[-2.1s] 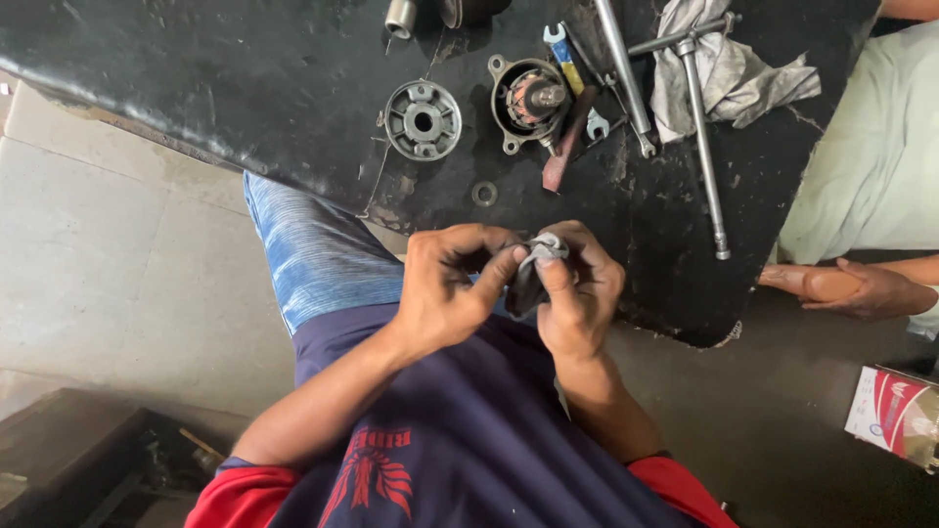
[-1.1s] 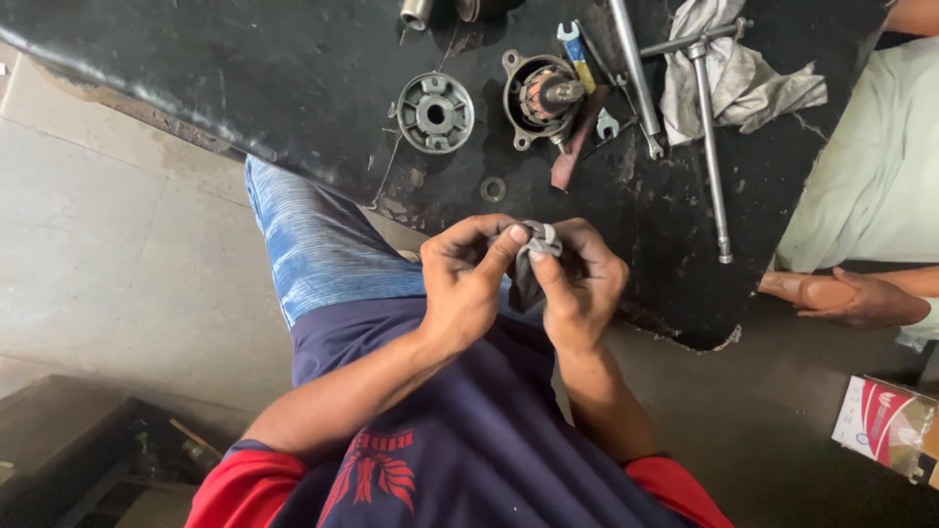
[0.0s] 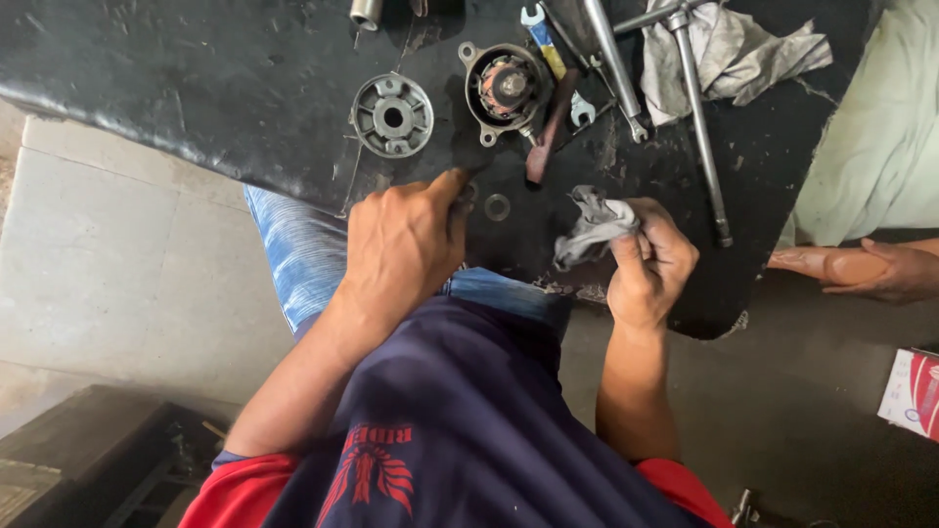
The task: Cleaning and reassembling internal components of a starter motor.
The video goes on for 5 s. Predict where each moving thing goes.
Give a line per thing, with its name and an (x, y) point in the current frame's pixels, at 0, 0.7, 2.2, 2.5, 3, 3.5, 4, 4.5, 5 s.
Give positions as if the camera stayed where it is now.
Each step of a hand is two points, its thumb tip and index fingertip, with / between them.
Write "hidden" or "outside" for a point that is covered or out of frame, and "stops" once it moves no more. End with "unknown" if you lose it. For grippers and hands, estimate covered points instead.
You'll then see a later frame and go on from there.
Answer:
small grey cleaning rag: (594, 227) (504, 260) (514, 263) (515, 263) (515, 257) (509, 273) (472, 297) (500, 271) (538, 237)
shiny metal washer: (467, 195) (489, 239) hidden hidden (496, 249) (490, 251) (484, 253) (479, 255) (496, 247)
left hand: (466, 202)/(465, 176) (491, 247)/(485, 249) (484, 274)/(483, 245) (475, 275)/(485, 250) (485, 271)/(487, 256) (473, 279)/(470, 262) (439, 309)/(454, 281) (453, 286)/(470, 255) (477, 265)/(472, 261)
right hand: (616, 217)/(614, 208) (508, 252)/(508, 239) (508, 259)/(508, 252) (525, 249)/(524, 242) (528, 248)/(527, 241) (512, 268)/(513, 258) (480, 284)/(481, 273) (500, 256)/(499, 250) (552, 230)/(555, 213)

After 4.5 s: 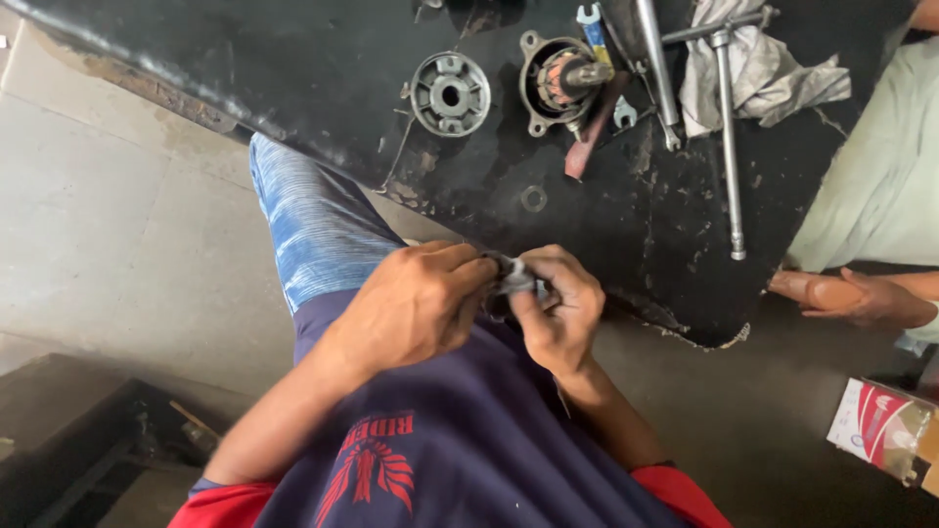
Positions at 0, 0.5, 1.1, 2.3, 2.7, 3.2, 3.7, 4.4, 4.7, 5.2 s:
small grey cleaning rag: (518, 283) (564, 253) (624, 201) stops
shiny metal washer: (497, 267) (510, 261) (504, 250) (489, 249) (459, 191) (448, 108) (448, 108) (455, 116) stops
thin dull metal washer: (534, 198) (534, 198) (534, 198) (534, 198) (534, 198) (534, 198) (534, 198) (534, 198) (539, 214) (516, 216)
left hand: (477, 293)/(498, 265) (500, 275)/(494, 271) (495, 268)/(492, 276) (475, 255)/(478, 254) (426, 200)/(427, 202) (307, 120)/(297, 97) (308, 127)/(303, 98) (306, 138)/(291, 102) stops
right hand: (519, 269)/(518, 264) (577, 248)/(577, 233) (618, 223)/(634, 190) (479, 259)/(496, 228) (458, 201)/(463, 169) (448, 127)/(460, 86) (451, 128)/(463, 86) (534, 228)/(557, 201) (537, 219)/(554, 203) (517, 230)/(534, 234)

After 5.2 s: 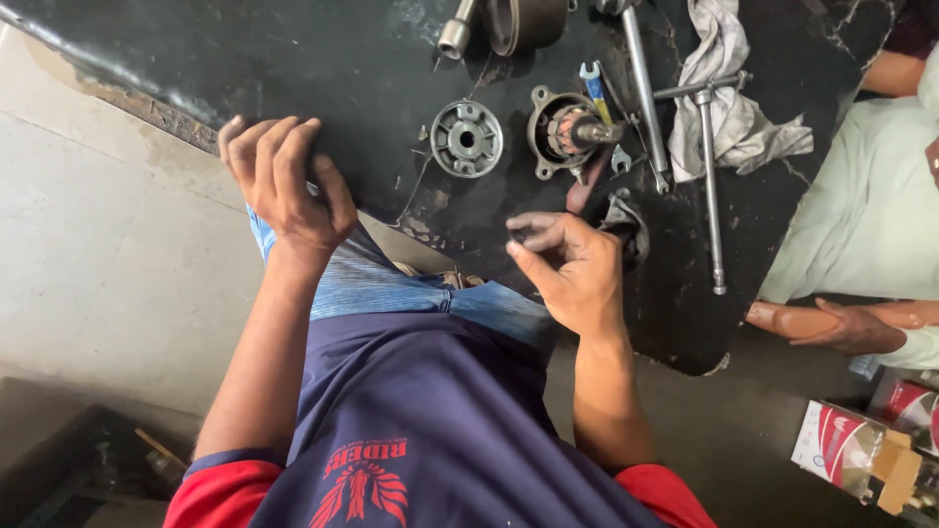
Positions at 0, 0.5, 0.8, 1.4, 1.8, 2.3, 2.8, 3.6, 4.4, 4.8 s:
small grey cleaning rag: (627, 223) (627, 223) (627, 223) (627, 223) (627, 223) (627, 223) (627, 223) (627, 223) (623, 238) (645, 252)
thin dull metal washer: (518, 235) (518, 217) (489, 157) (467, 124) (469, 136) stops
dark washer: hidden hidden hidden hidden hidden hidden (605, 127) (602, 264) (538, 286) (516, 270)
left hand: (319, 151)/(310, 120) (324, 154)/(316, 124) (324, 156)/(317, 121) (326, 153)/(320, 122) (325, 154)/(319, 123) (325, 156)/(322, 126) (323, 148)/(321, 117) (514, 266)/(486, 238) (528, 304)/(547, 257) (485, 261)/(534, 272)
right hand: (517, 247)/(533, 252) (502, 229)/(525, 215) (470, 174)/(503, 155) (453, 145)/(500, 96) (455, 150)/(499, 98) (561, 204)/(595, 189) (586, 144)/(671, 96) (632, 288)/(625, 220) (641, 241)/(664, 230) (658, 260)/(667, 250)

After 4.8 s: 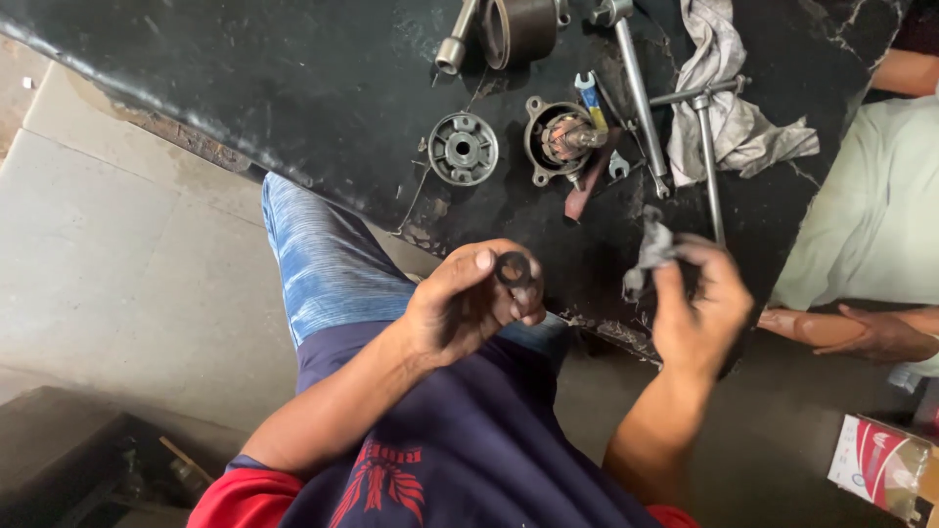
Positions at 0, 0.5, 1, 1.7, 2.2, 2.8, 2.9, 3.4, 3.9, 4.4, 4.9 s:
small grey cleaning rag: (650, 255) (546, 299) (553, 297) (536, 304) (544, 292) (538, 321) (536, 319) (536, 284) (529, 302) (532, 335) (513, 315)
left hand: (481, 261)/(531, 271) (546, 304)/(544, 298) (539, 295)/(536, 286) (516, 301)/(517, 281) (536, 284)/(529, 278) (524, 303)/(527, 285) (518, 309)/(520, 297) (521, 262)/(510, 259) (517, 291)/(514, 282) (512, 317)/(509, 302) (505, 311)/(497, 313)
right hand: (662, 262)/(672, 252) (558, 294)/(562, 276) (561, 286)/(561, 269) (545, 297)/(550, 280) (555, 277)/(554, 271) (545, 307)/(544, 295) (539, 307)/(539, 297) (552, 275)/(542, 269) (541, 290)/(536, 280) (537, 329)/(540, 311) (523, 323)/(520, 319)

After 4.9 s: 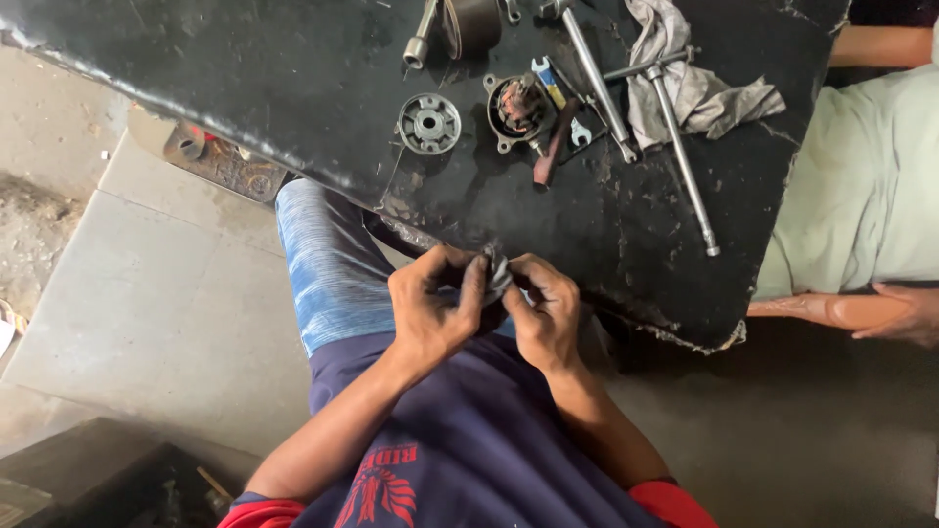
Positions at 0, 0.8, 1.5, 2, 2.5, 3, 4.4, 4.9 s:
small grey cleaning rag: (497, 276) (506, 281) (525, 274) (534, 275) (528, 264) (572, 261) (561, 184) (554, 156)
dark washer: hidden (491, 275) (499, 243) (501, 238) (503, 234) (506, 239) (477, 221) (485, 223)
left hand: (481, 261)/(475, 265) (485, 273)/(487, 269) (507, 271)/(497, 240) (508, 279)/(516, 234) (511, 259)/(502, 221) (513, 267)/(511, 221) (476, 223)/(491, 243) (472, 224)/(501, 241)
right hand: (505, 279)/(503, 276) (513, 271)/(515, 262) (533, 262)/(524, 250) (541, 262)/(530, 249) (537, 252)/(533, 250) (612, 247)/(599, 223) (559, 205)/(581, 178) (492, 248)/(509, 202)

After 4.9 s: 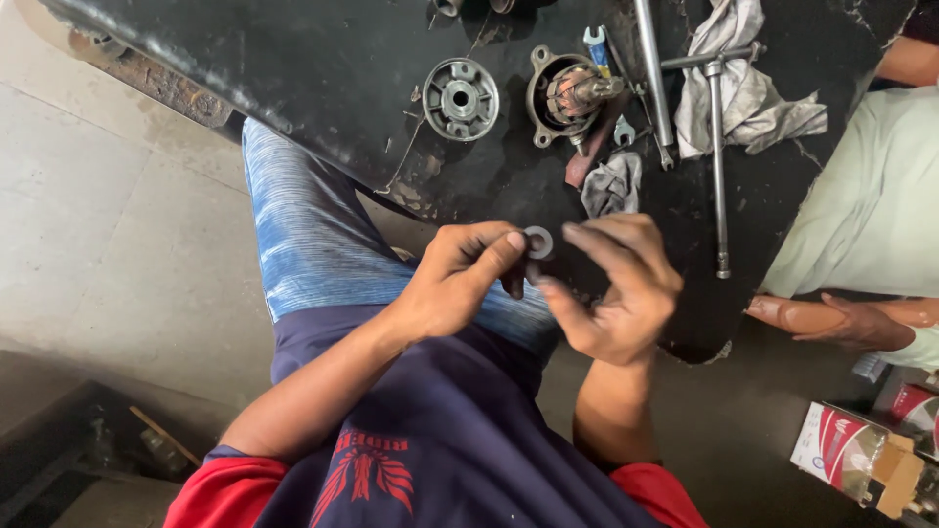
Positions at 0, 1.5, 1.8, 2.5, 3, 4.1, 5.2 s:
dark washer: (537, 242) (483, 101) (485, 101) (486, 106) (484, 122) stops
starter motor armature in end housing: (572, 94) (572, 94) (572, 94) (572, 94) (572, 94) (572, 94) (643, 126)
brown cylindrical motor casing: outside outside outside outside outside outside (559, 23)
left hand: (517, 235)/(541, 258) (460, 130)/(450, 34) (420, 126)/(414, 41) (422, 129)/(424, 59) (429, 142)/(425, 79) (506, 101)/(499, 104) outside
right hand: (540, 273)/(572, 226) (490, 116)/(512, 76) (476, 111)/(500, 71) (475, 118)/(499, 69) (588, 218)/(615, 206) (701, 296)/(711, 277) (661, 133)/(660, 106)

